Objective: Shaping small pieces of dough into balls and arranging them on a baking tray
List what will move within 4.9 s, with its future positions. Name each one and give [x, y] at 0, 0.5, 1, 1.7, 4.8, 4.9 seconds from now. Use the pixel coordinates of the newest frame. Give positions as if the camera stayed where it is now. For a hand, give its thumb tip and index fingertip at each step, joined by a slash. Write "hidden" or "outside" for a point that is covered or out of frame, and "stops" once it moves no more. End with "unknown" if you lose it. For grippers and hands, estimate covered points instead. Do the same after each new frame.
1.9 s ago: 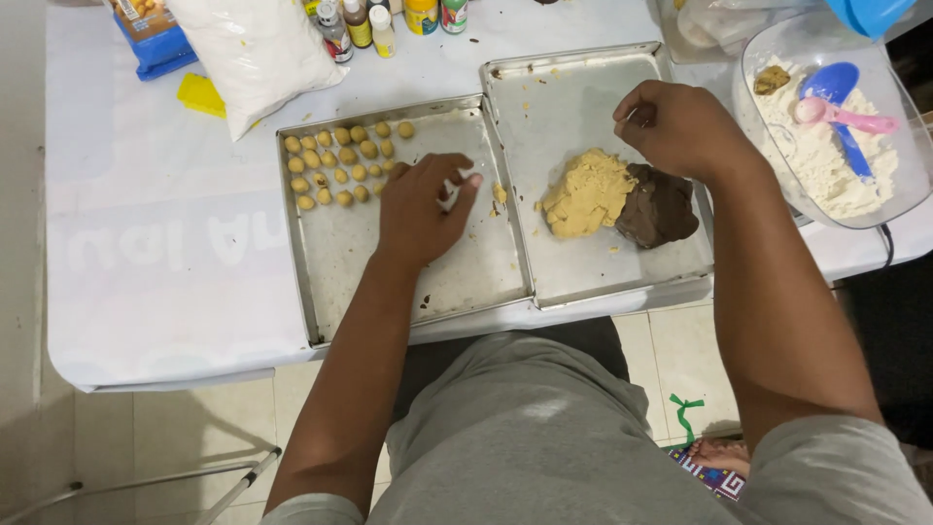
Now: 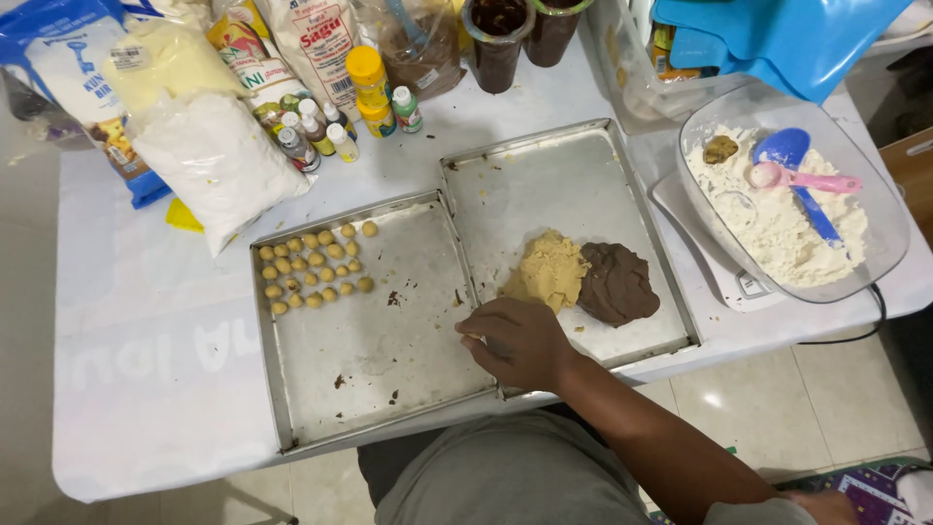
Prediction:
right hand: [466, 338]/[462, 332] [467, 350]/[463, 343] [463, 346]/[455, 336] [406, 341]/[386, 330] [408, 331]/[401, 324] [408, 332]/[401, 325]

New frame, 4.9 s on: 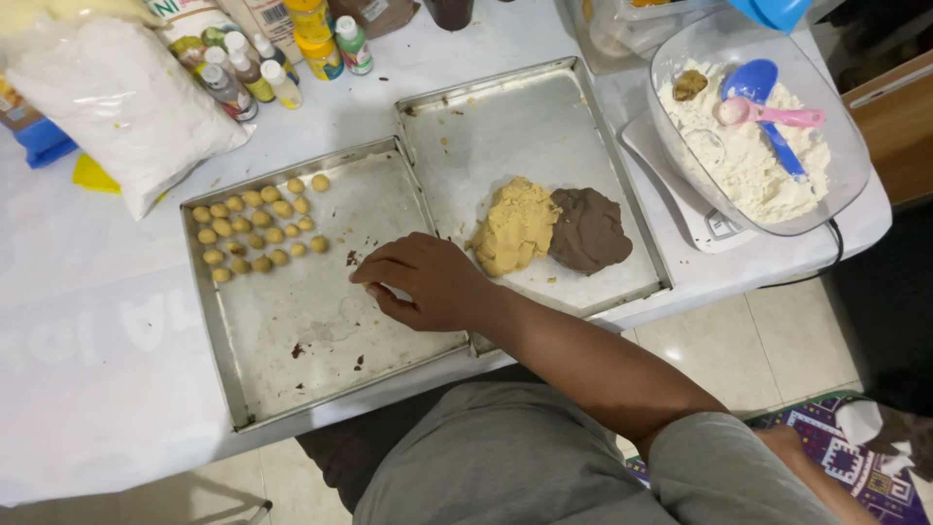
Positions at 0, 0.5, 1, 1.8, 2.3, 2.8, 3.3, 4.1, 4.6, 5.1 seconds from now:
small yellow dough ball: hidden hidden hidden [354, 276] [362, 276] [331, 218] hidden hidden hidden hidden
left hand: [26, 398]/[10, 378] [321, 269]/[288, 195] [328, 256]/[310, 200] [274, 256]/[333, 210] [370, 281]/[366, 268] [343, 229]/[295, 192] [363, 231]/[341, 199] [371, 236]/[355, 204] [370, 239]/[359, 209] [356, 255]/[372, 224]
right hand: [367, 288]/[359, 281] [371, 287]/[363, 283] [368, 285]/[358, 278] [350, 294]/[332, 264] [358, 285]/[350, 259] [415, 268]/[384, 223] [517, 228]/[501, 189] [539, 216]/[541, 189] [528, 232]/[531, 209] [424, 272]/[420, 252]

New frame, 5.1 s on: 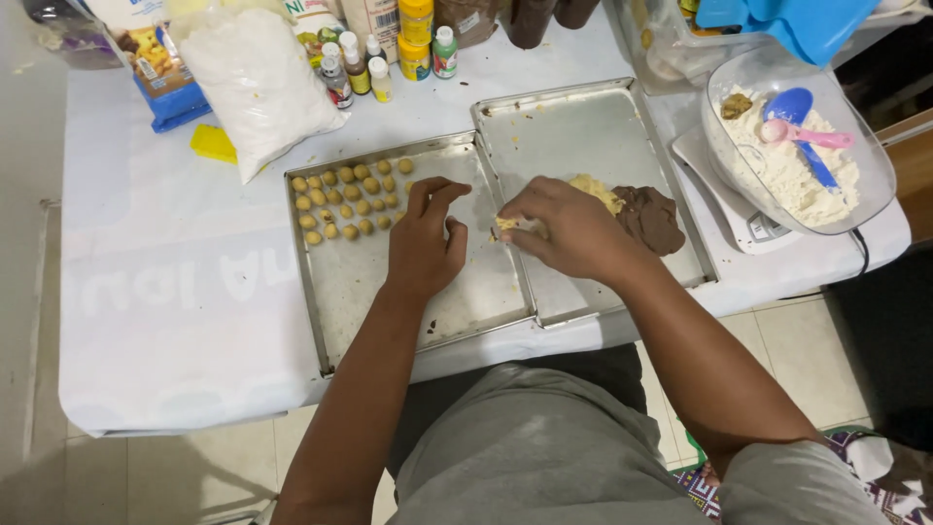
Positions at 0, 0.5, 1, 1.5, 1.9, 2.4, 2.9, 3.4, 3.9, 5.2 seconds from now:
small yellow dough ball: [506, 223] hidden hidden hidden hidden [469, 230] hidden hidden hidden [433, 217]
left hand: [448, 220]/[468, 192] [422, 182]/[469, 167] [424, 183]/[448, 201] [421, 181]/[450, 202] [432, 183]/[454, 203] [430, 178]/[466, 188] [368, 195]/[415, 183] [388, 195]/[412, 173] [410, 194]/[449, 174] [331, 208]/[396, 149]
right hand: [511, 237]/[508, 219] [456, 238]/[449, 219] [542, 204]/[531, 185] [562, 222]/[556, 205] [561, 220]/[562, 215] [484, 227]/[477, 214] [432, 251]/[409, 221] [445, 239]/[416, 223] [446, 229]/[425, 213] [442, 252]/[422, 218]

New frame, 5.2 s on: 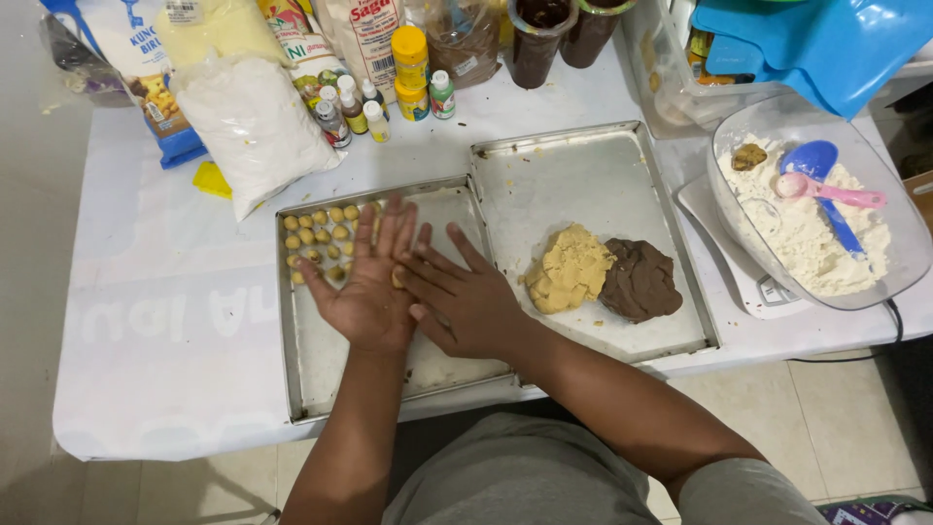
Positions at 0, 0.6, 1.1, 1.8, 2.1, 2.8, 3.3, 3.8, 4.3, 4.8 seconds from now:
small yellow dough ball: [398, 277] [384, 289] [357, 303] [325, 320] [317, 314] [298, 300] stops
left hand: [299, 262]/[370, 203] [289, 262]/[350, 208] [325, 244]/[369, 221] [335, 328]/[340, 317] [299, 319]/[308, 297] [321, 310]/[312, 292] [440, 269]/[435, 253] [446, 276]/[446, 265] [454, 284]/[454, 273] [459, 285]/[459, 276]
right hand: [409, 310]/[391, 274] [404, 328]/[379, 294] [400, 334]/[376, 293] [429, 277]/[414, 238] [430, 276]/[413, 242] [422, 291]/[404, 266] [525, 248]/[528, 224] [544, 239]/[558, 242] [548, 242]/[563, 241] [570, 268]/[565, 254]

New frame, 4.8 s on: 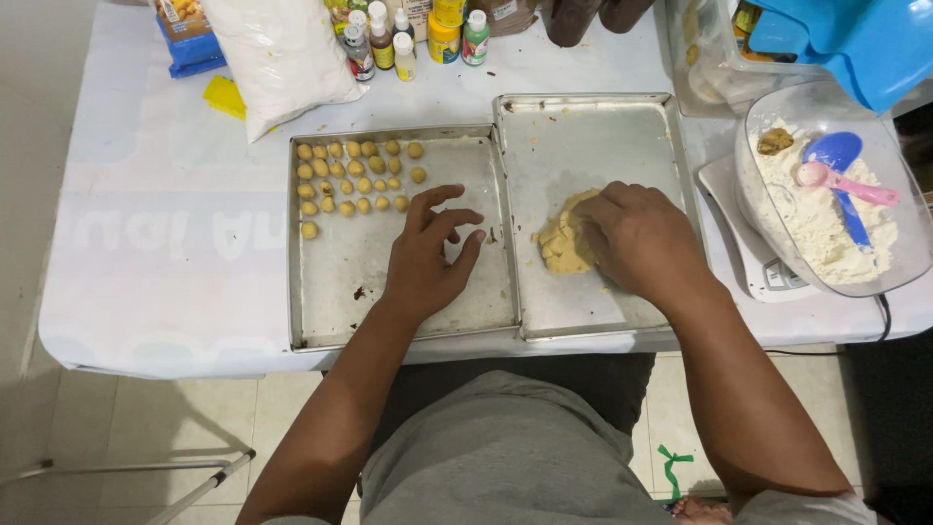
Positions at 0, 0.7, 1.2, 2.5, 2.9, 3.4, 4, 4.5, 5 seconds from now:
left hand: [476, 233]/[477, 223] [418, 197]/[469, 198] [384, 195]/[432, 187] [364, 199]/[422, 190] [342, 206]/[409, 175] [330, 212]/[395, 159] [345, 205]/[409, 157] [425, 230]/[429, 250] [321, 254]/[337, 234]
right hand: [587, 230]/[583, 217] [448, 234]/[441, 225] [426, 261]/[418, 257] [424, 263]/[410, 246] [421, 288]/[395, 244] [428, 312]/[396, 270] [417, 301]/[394, 241] [470, 276]/[435, 248] [459, 268]/[434, 273]

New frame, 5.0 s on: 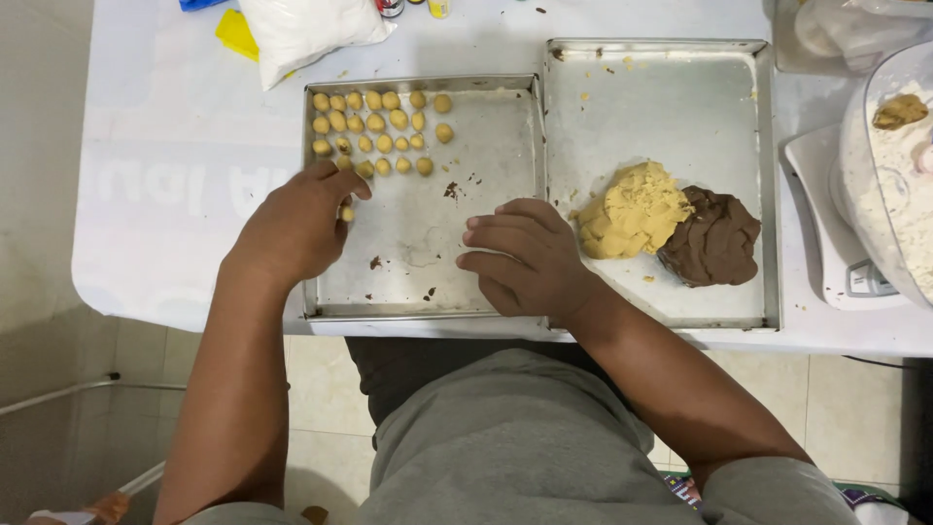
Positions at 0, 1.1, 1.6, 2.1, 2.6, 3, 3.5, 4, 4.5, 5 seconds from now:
left hand: [342, 224]/[360, 201] [402, 199]/[405, 182] [539, 212]/[549, 208] [524, 198]/[538, 194] [519, 195]/[536, 191] [518, 196]/[535, 191] [519, 190]/[533, 186] [495, 155]/[555, 180] [509, 157]/[529, 219] [522, 174]/[522, 228]
right hand: [487, 256]/[459, 261] [518, 214]/[503, 205] [625, 189]/[634, 178] [639, 208]/[637, 206] [628, 234]/[633, 215] [638, 235]/[642, 223] [614, 254]/[617, 248] [519, 250]/[498, 220] [519, 244]/[509, 225] [536, 236]/[525, 230]

